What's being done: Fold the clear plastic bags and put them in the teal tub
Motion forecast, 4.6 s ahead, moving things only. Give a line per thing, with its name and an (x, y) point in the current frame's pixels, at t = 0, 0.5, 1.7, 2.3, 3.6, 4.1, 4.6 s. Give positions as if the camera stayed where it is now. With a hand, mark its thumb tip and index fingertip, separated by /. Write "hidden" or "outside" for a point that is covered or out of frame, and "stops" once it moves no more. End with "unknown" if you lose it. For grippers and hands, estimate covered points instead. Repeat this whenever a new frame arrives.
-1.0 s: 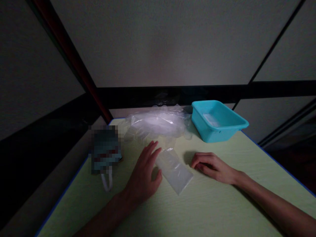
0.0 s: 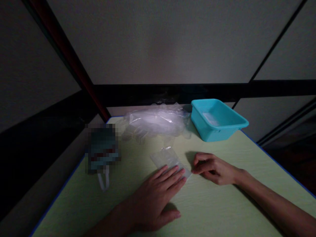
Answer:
left hand: (180, 216)/(190, 181) (180, 218)/(189, 182) (169, 182)/(175, 182) (169, 182)/(174, 183) (173, 205)/(178, 203) (173, 190)/(175, 193) (172, 189)/(175, 193)
right hand: (200, 171)/(192, 177) (199, 174)/(188, 177) (192, 178)/(193, 182) stops

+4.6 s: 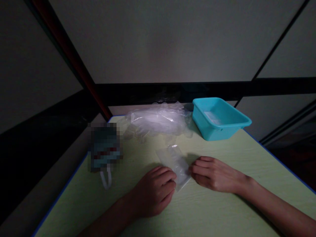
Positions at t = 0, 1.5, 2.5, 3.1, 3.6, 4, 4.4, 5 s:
left hand: (174, 187)/(177, 192) (171, 169)/(173, 166) (173, 167)/(168, 153) (169, 163)/(167, 155) (177, 182)/(180, 159) (188, 193)/(180, 161) (190, 193)/(179, 162) (186, 190)/(176, 159)
right hand: (192, 177)/(195, 180) (185, 161)/(190, 158) (181, 174)/(177, 160) (175, 187)/(173, 157) (176, 193)/(175, 157) (177, 199)/(175, 158) (176, 198)/(175, 159) (180, 190)/(180, 157)

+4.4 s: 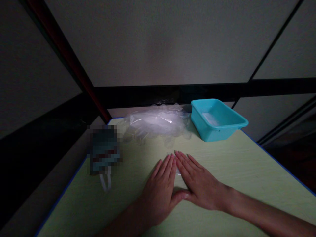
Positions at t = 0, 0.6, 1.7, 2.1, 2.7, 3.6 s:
folded clear plastic bag: (177, 168) (177, 165) (178, 165) (177, 165) (181, 169) (175, 174)
left hand: (189, 194)/(179, 164) (186, 192)/(175, 161) (172, 180)/(173, 157) (170, 179)/(172, 159) (175, 174)/(174, 176) unknown
right hand: (176, 200)/(174, 161) (180, 192)/(179, 158) (188, 183)/(184, 174) (189, 175)/(186, 177) (189, 162)/(189, 157) (189, 187)/(177, 178)

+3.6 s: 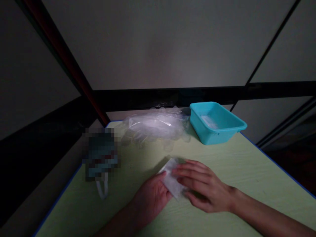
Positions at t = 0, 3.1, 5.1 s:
folded clear plastic bag: (174, 179) (199, 131) (193, 139)
teal plastic tub: (216, 123) (214, 149) hidden
right hand: (189, 193)/(176, 183) (214, 127)/(202, 115) (200, 142)/(200, 142)

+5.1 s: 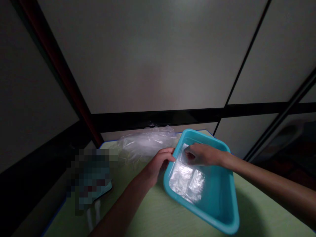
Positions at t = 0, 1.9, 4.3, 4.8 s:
folded clear plastic bag: (185, 158) (199, 136) hidden hidden
clear plastic glove-shaped bag: hidden hidden (187, 184) (185, 204)
right hand: (191, 162)/(190, 162) (227, 150)/(226, 145) (192, 178)/(187, 171) (193, 178)/(187, 170)

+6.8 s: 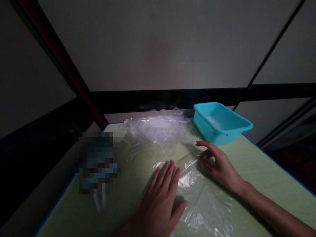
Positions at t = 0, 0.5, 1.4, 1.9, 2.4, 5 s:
clear plastic glove-shaped bag: (193, 196) (190, 196) (190, 197) (191, 201) (190, 197) (173, 190)
left hand: (183, 203)/(183, 171) (178, 189)/(174, 165) (175, 188)/(169, 162) (191, 219)/(182, 180) (186, 222)/(181, 182) unknown
right hand: (203, 159)/(196, 144) (183, 189)/(172, 167) (193, 172)/(187, 151) (185, 191)/(175, 165) (191, 184)/(181, 163) (186, 202)/(172, 175)

